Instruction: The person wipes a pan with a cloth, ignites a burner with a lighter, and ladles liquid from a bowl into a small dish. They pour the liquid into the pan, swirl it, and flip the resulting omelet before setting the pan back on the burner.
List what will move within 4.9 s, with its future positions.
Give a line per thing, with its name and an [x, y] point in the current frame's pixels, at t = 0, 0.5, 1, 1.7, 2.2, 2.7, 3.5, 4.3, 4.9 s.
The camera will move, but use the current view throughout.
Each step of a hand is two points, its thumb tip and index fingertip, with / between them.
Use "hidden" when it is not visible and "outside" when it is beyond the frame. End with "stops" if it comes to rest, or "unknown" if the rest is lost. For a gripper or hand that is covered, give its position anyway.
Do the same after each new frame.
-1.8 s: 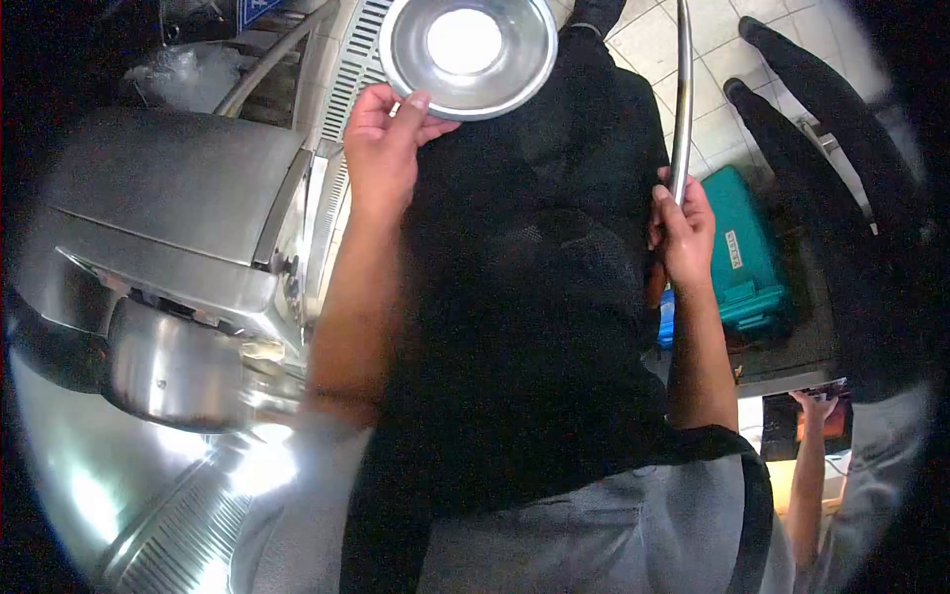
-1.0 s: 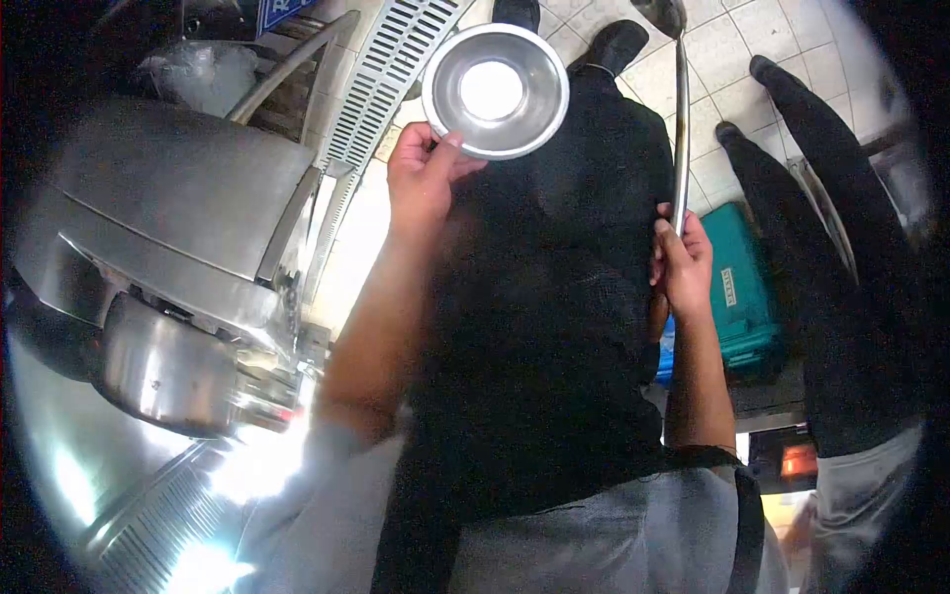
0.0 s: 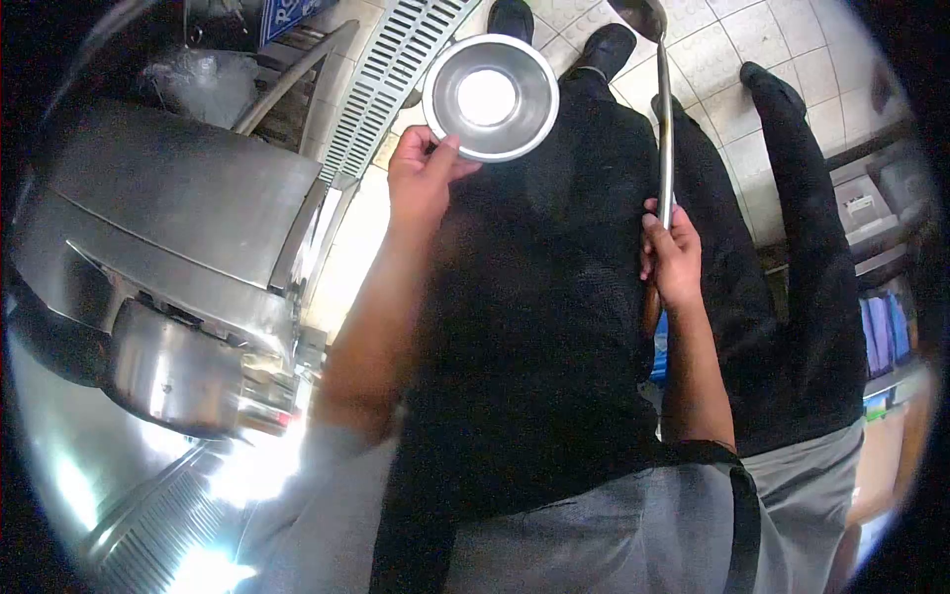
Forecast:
small steel bowl: [490, 98] [469, 87] hidden hidden hidden hidden hidden hidden hidden
steel ladle with wooden handle: [665, 151] [704, 179] [833, 192] hidden hidden hidden hidden hidden hidden
left hand: [454, 133]/[450, 133] [410, 130]/[401, 131] outside unknown
right hand: [648, 215]/[647, 206] [683, 243]/[684, 241] [806, 222]/[800, 222] unknown

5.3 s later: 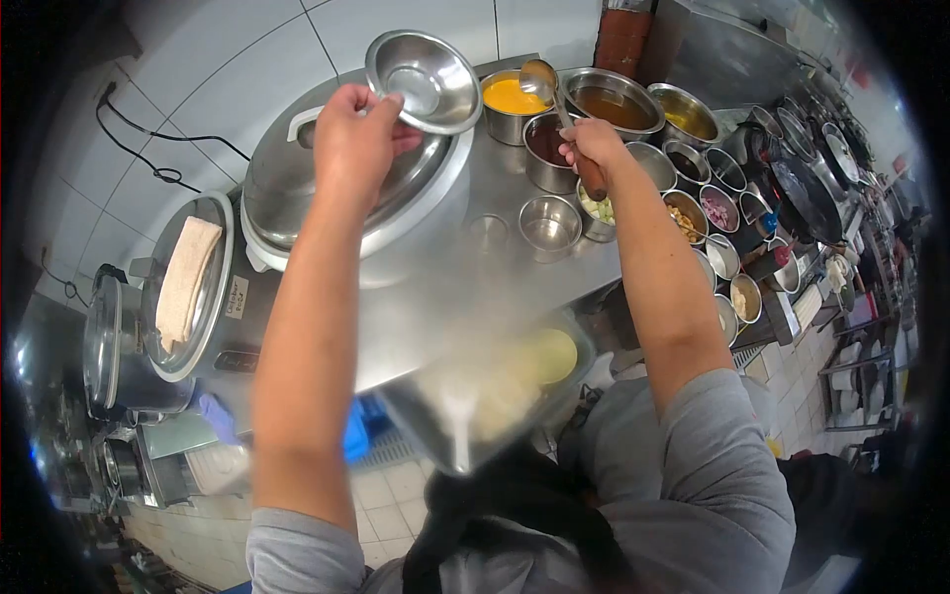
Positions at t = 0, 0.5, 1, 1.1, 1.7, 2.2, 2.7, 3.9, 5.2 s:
small steel bowl: [425, 82] [468, 73] [489, 79] [495, 82] [516, 74] [418, 49] [157, 305] [184, 590] [145, 557]
steel ladle with wooden handle: [564, 116] [571, 105] [579, 78] [580, 73] [610, 69] [524, 100] [204, 399] [190, 569] [132, 533]
left hand: [400, 90]/[393, 101] [457, 77]/[449, 80] [474, 90]/[466, 86] [483, 95]/[475, 90] [508, 75]/[509, 75] [399, 54]/[406, 53] [153, 332]/[158, 326] outside [154, 568]/[156, 569]
right hand: [563, 129]/[564, 132] [581, 101]/[577, 105] [594, 71]/[587, 72] [593, 65]/[586, 67] [632, 64]/[622, 73] [600, 124]/[564, 109] [312, 492]/[284, 410] [223, 588]/[206, 569] [137, 531]/[133, 525]

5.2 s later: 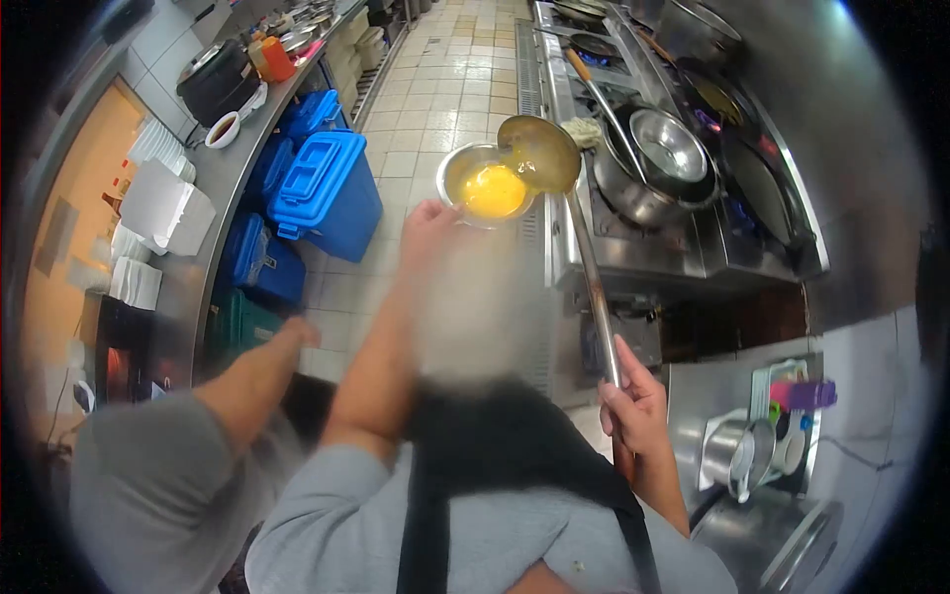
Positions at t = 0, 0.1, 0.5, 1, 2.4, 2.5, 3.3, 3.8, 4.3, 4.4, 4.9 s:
small steel bowl: [487, 186] [467, 164] [408, 113] [414, 47] outside outside outside outside outside outside outside
steel ladle with wooden handle: [591, 282] [577, 241] [515, 150] [497, 73] outside outside outside [586, 0] [586, 0] [586, 0] hidden
left hand: [454, 205]/[450, 208] [438, 185]/[435, 189] [388, 129]/[386, 132] [397, 57]/[396, 58] outside outside outside outside outside outside outside
right hand: [606, 386]/[615, 337] [606, 335]/[607, 287] [526, 157]/[522, 141] [499, 53]/[499, 54] outside outside outside outside outside outside outside

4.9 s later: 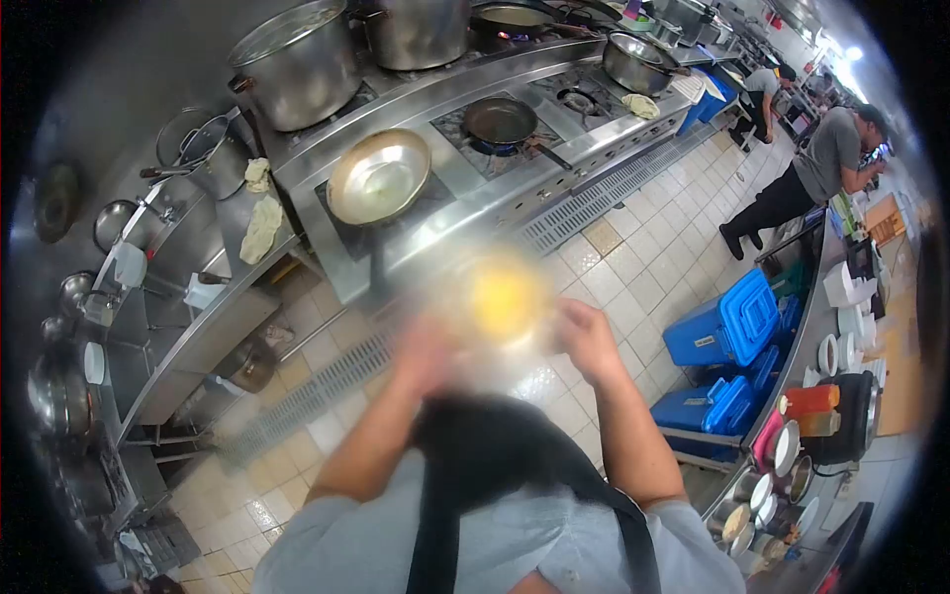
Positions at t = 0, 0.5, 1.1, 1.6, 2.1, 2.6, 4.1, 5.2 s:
small steel bowl: [502, 300] [629, 235] [700, 194] [703, 144] [708, 122] [712, 104] [577, 66] [520, 54]
small black frying pan: [500, 122] [500, 122] [503, 121] [528, 45] outside outside [514, 112] [514, 112]
left hand: [453, 319]/[448, 320] [603, 226]/[599, 228] [534, 153]/[542, 157] [552, 78]/[553, 83] [534, 3]/[525, 5] outside [540, 167]/[543, 172] [560, 189]/[557, 194]
right hand: [551, 309]/[548, 301] [663, 251]/[659, 253] [724, 204]/[722, 208] [726, 150]/[726, 154] [727, 129]/[726, 131] [729, 111]/[728, 112] [603, 62]/[600, 64] [540, 43]/[538, 46]

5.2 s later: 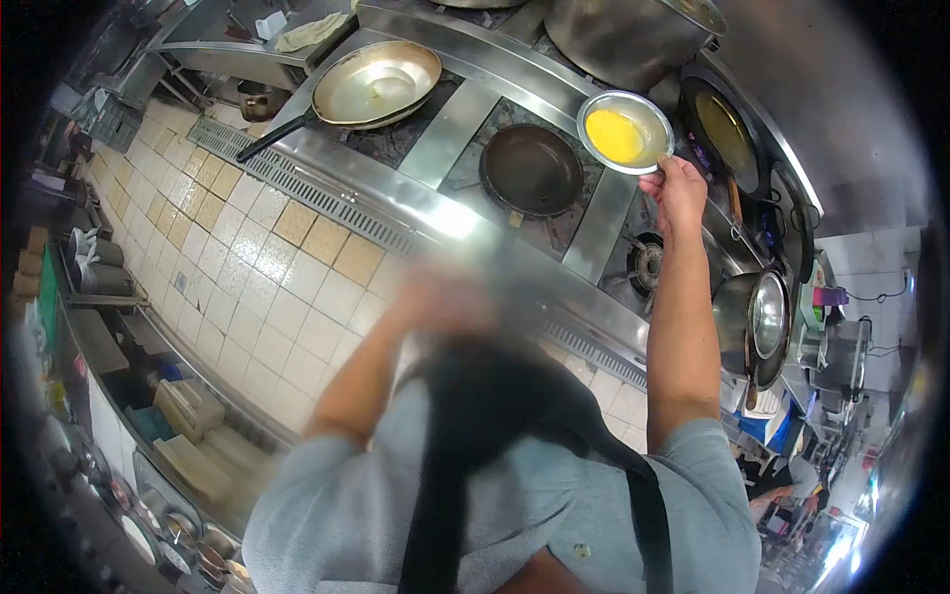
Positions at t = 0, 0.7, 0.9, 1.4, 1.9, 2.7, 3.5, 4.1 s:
small steel bowl: [625, 132] [631, 115] [634, 111] [649, 105] [637, 98] [676, 105] [661, 96] [648, 109]
left hand: [459, 279]/[460, 279] [359, 350]/[358, 351] [366, 341]/[365, 339] stops
right hand: [664, 152]/[659, 153] [671, 135]/[667, 136] [675, 131]/[671, 132] [690, 127]/[686, 128] [682, 120]/[678, 121] [717, 129]/[713, 131] [706, 120]/[702, 122] [694, 129]/[690, 133]

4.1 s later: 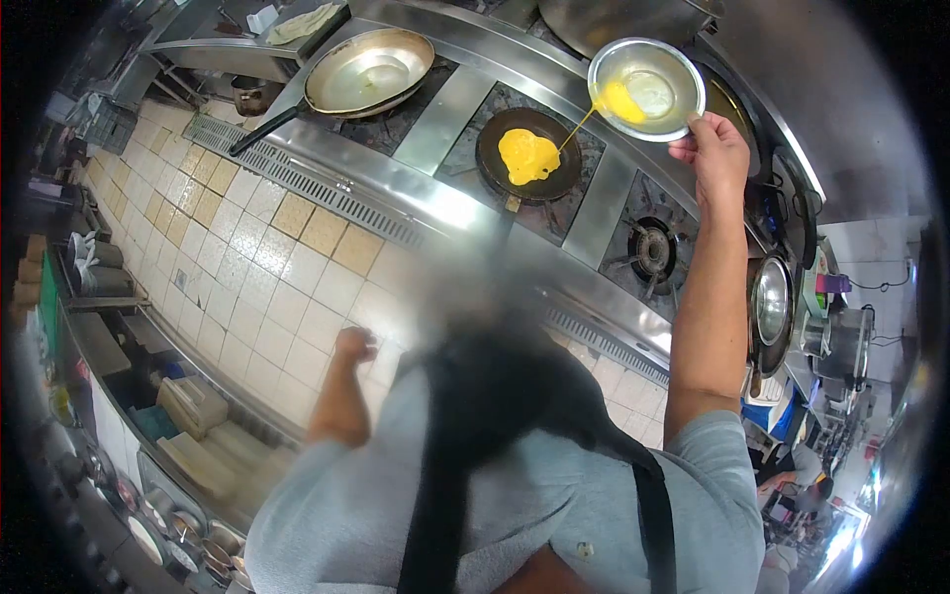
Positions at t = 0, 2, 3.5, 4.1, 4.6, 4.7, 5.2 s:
small steel bowl: [646, 89] [602, 117] [85, 308] [69, 368] hidden hidden hidden
left hand: [368, 331]/[368, 328] [330, 418]/[329, 413] [92, 326]/[94, 325] [72, 369]/[74, 369] [100, 313]/[105, 309] [120, 304]/[127, 301] [154, 271]/[163, 266]
right hand: [694, 110]/[689, 114] [602, 147]/[593, 140] [80, 282]/[86, 284] [211, 234]/[216, 231] [207, 284]/[214, 292] [210, 295]/[220, 305] [281, 424]/[308, 419]

